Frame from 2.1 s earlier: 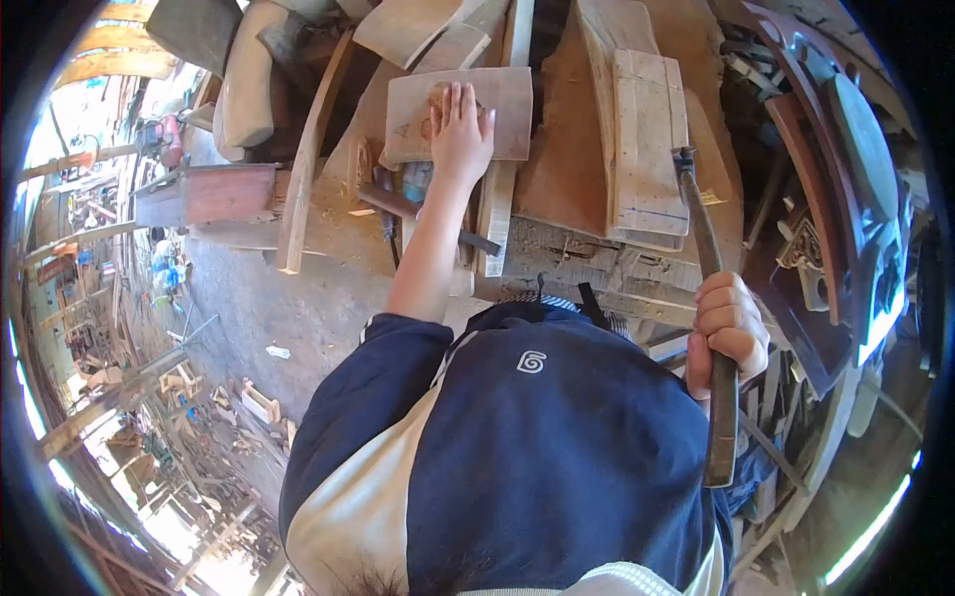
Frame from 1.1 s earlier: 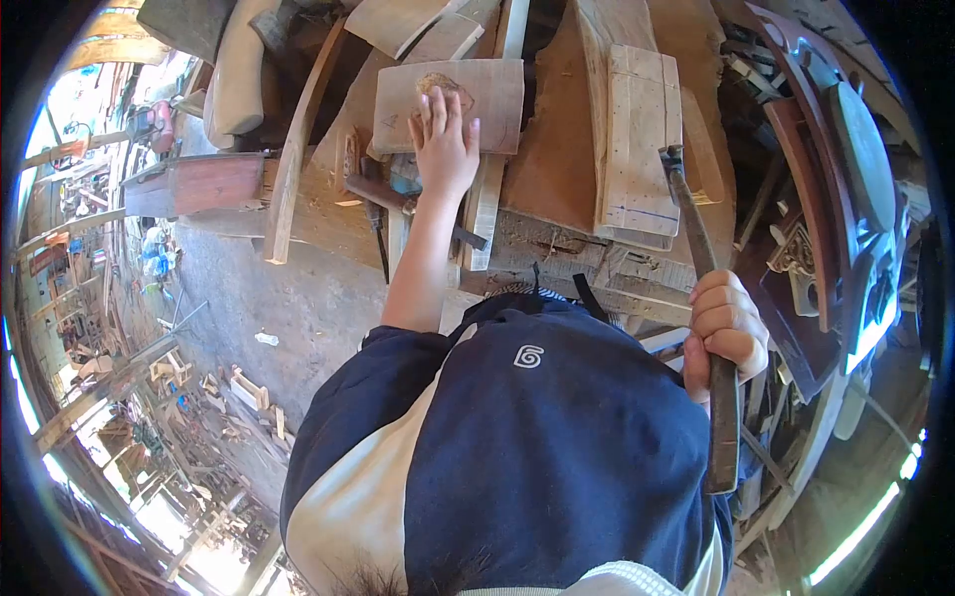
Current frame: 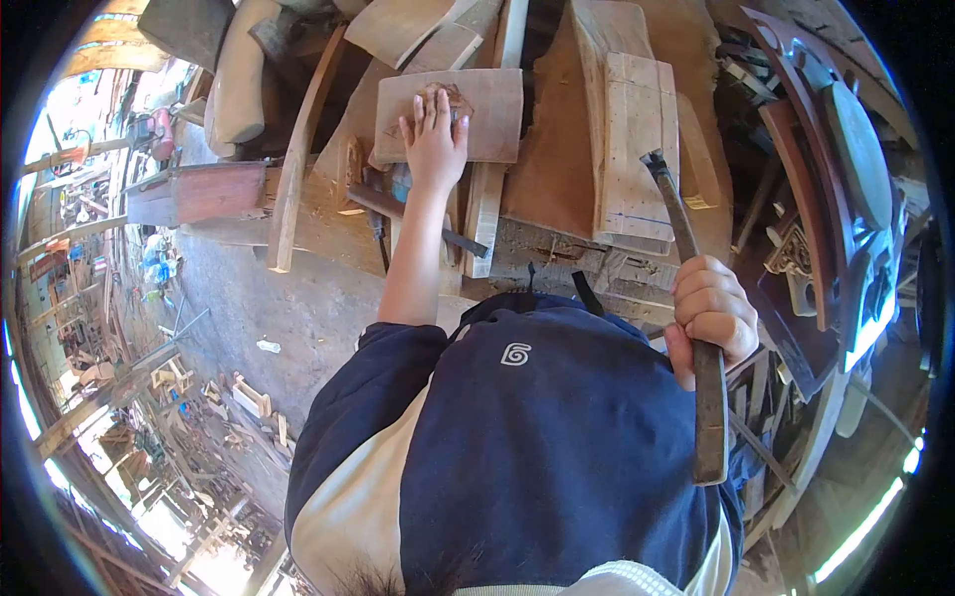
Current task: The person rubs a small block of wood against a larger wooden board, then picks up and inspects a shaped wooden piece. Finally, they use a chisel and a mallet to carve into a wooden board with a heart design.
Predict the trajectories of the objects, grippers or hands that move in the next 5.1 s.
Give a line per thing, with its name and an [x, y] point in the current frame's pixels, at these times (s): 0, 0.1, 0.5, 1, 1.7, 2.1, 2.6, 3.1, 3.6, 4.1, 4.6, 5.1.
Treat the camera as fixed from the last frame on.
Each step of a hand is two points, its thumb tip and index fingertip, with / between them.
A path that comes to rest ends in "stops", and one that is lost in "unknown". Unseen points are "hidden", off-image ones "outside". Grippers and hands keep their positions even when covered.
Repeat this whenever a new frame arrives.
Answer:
long-handled claw hammer: [701, 298] [710, 299] [796, 324] [790, 331] [791, 318] [784, 316] [776, 321] [746, 343] [718, 350] [681, 250] [538, 223] [514, 201]
pale shaped wooden piece with pencil lines: [639, 146] [639, 146] [639, 146] [644, 136] [390, 196] [333, 314] [316, 272] [318, 202] stops
left hand: [465, 120]/[440, 91] [466, 120]/[440, 90] [570, 157]/[548, 120] [662, 232]/[628, 150] [421, 302]/[333, 298] [314, 363]/[333, 325] [300, 323]/[325, 290] [321, 257]/[333, 255] [421, 224]/[395, 213] [432, 257]/[406, 243] [426, 293]/[405, 280] [545, 282]/[532, 251]
right hand: [665, 321]/[692, 330] [672, 317]/[696, 324] [805, 358]/[798, 348] [789, 314]/[789, 320] [799, 301]/[800, 302] [798, 300]/[796, 303] [788, 301]/[787, 303] [743, 325]/[754, 319] [755, 357]/[734, 317] [680, 244]/[663, 225] [528, 236]/[545, 231] [688, 169]/[719, 147]

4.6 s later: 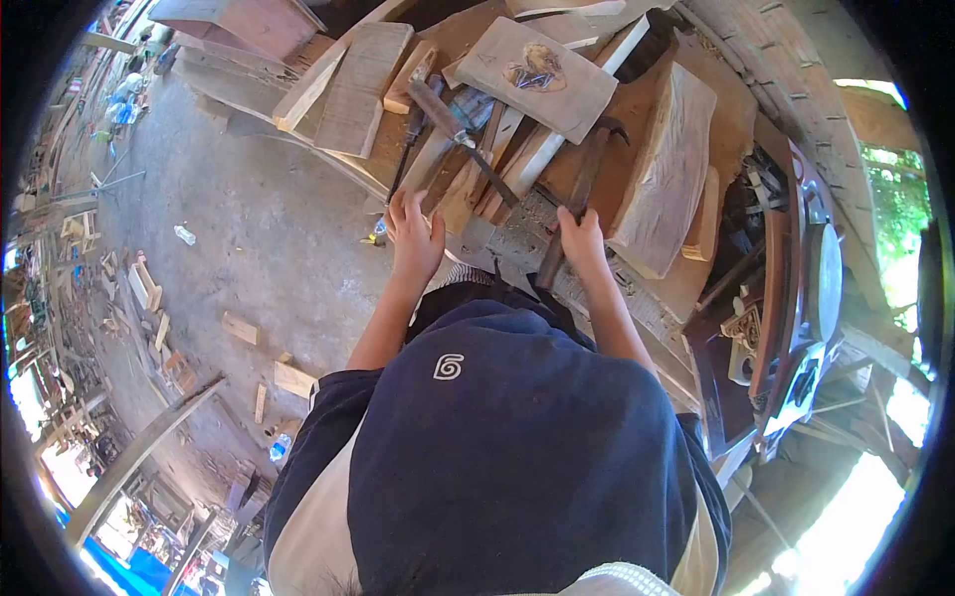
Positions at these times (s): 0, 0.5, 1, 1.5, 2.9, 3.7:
long-handled claw hammer: [577, 201] [583, 169] [593, 179] [520, 138] [351, 107] [351, 107]
small orange-brown sanding block: [703, 215] [708, 205] [713, 242] [706, 243] [673, 210] [699, 119]
left hand: [436, 215]/[423, 192] [572, 250]/[577, 217] [538, 253]/[567, 211] [479, 234]/[470, 205] [693, 248]/[701, 204] [721, 123]/[715, 92]
right hand: [564, 207]/[574, 213] [700, 223]/[731, 219] [715, 261]/[708, 262] [715, 280]/[708, 273] [645, 263]/[699, 246] [691, 139]/[711, 128]

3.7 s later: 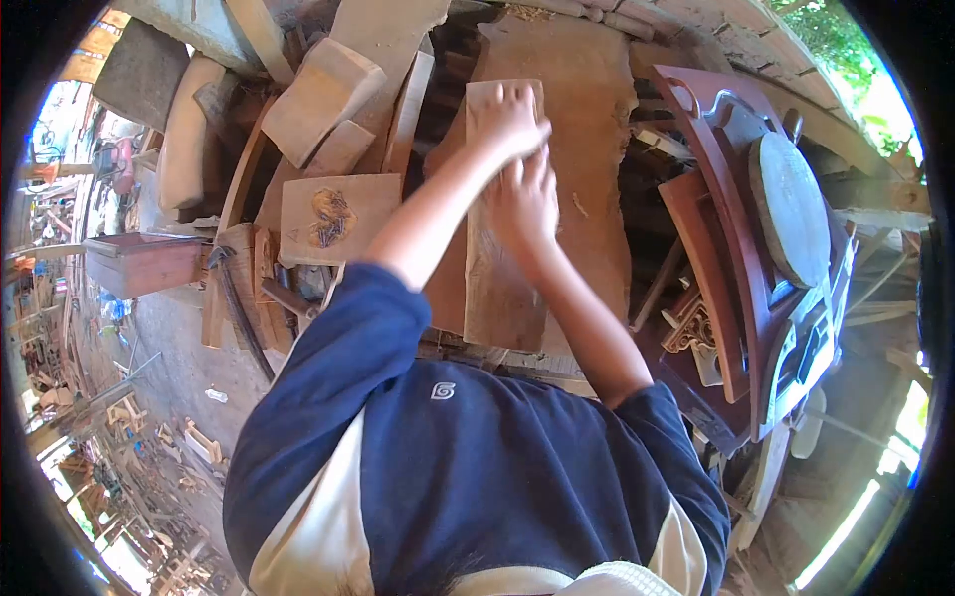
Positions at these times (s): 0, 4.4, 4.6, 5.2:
small orange-brown sanding block: [519, 134] [503, 112] [515, 251] [509, 88]
left hand: [544, 123]/[521, 88] [514, 68]/[509, 69] [526, 219]/[528, 198] [512, 56]/[511, 53]
right hand: [496, 186]/[514, 155] [488, 146]/[524, 95] [488, 310]/[533, 257] [482, 127]/[526, 80]

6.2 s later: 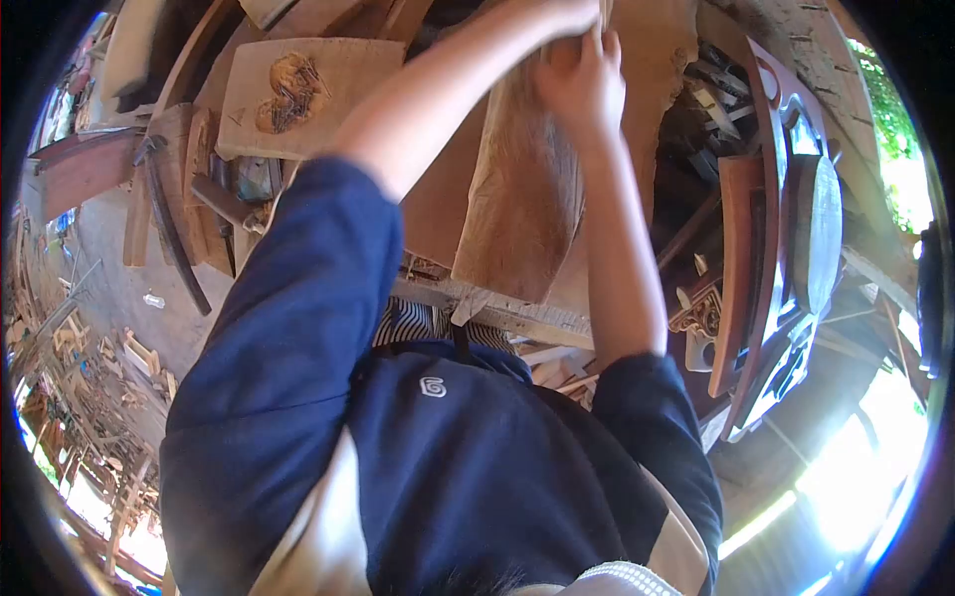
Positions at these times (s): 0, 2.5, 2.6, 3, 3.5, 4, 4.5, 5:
small orange-brown sanding block: [575, 37] hidden hidden [533, 220] [559, 145] [568, 81] [533, 223] outside

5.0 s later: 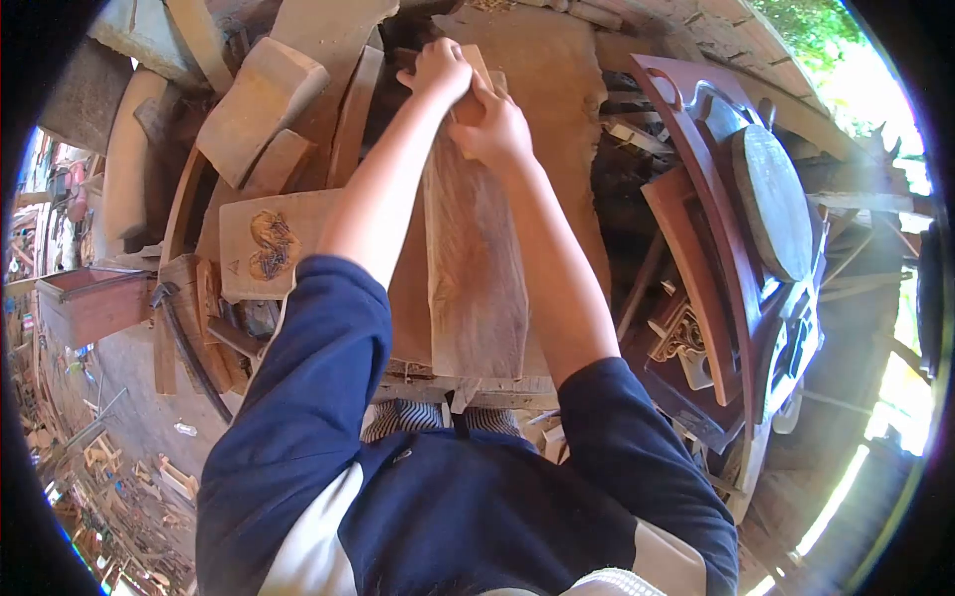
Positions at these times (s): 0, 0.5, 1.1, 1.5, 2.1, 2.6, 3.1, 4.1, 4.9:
small orange-brown sanding block: [472, 86] [487, 341] [474, 147] [474, 371] [472, 367] [479, 420] [469, 339] [471, 333] [472, 270]
left hand: [458, 54]/[455, 51] [485, 301]/[491, 276] [469, 98]/[472, 96] [460, 358]/[471, 327] outside [478, 417]/[484, 411] unknown
right hand: [455, 134]/[480, 75] [451, 412]/[489, 340] [447, 222]/[487, 140] [458, 434]/[478, 372] [458, 423]/[476, 366] [472, 431]/[469, 379] [451, 411]/[485, 339] [445, 404]/[477, 342] [450, 349]/[470, 281]

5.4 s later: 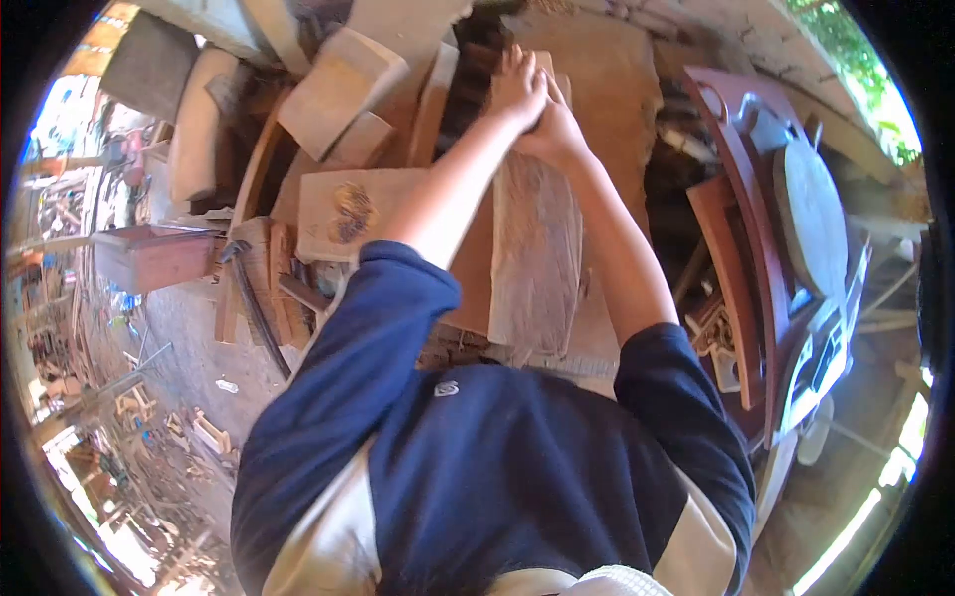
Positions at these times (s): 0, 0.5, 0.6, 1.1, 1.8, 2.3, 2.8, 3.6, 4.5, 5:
small orange-brown sanding block: [533, 89] [524, 310] [527, 286] [539, 106] [538, 95] [529, 289] [545, 91] [531, 145] [535, 222] [536, 115]
left hand: [544, 77]/[531, 54] [511, 305]/[494, 261] [512, 280]/[496, 234] [531, 100]/[510, 69] [528, 98]/[513, 74] [522, 306]/[507, 257] [536, 89]/[524, 61] [521, 159]/[504, 125] [519, 242]/[507, 203] [527, 124]/[511, 98]
right hand: [511, 143]/[515, 96] [526, 354]/[534, 298] [531, 305]/[542, 261] [540, 112]/[543, 86] [537, 125]/[533, 101] [532, 316]/[536, 282] [542, 97]/[550, 80] [535, 174]/[539, 140] [530, 257]/[529, 223] [538, 136]/[540, 108]

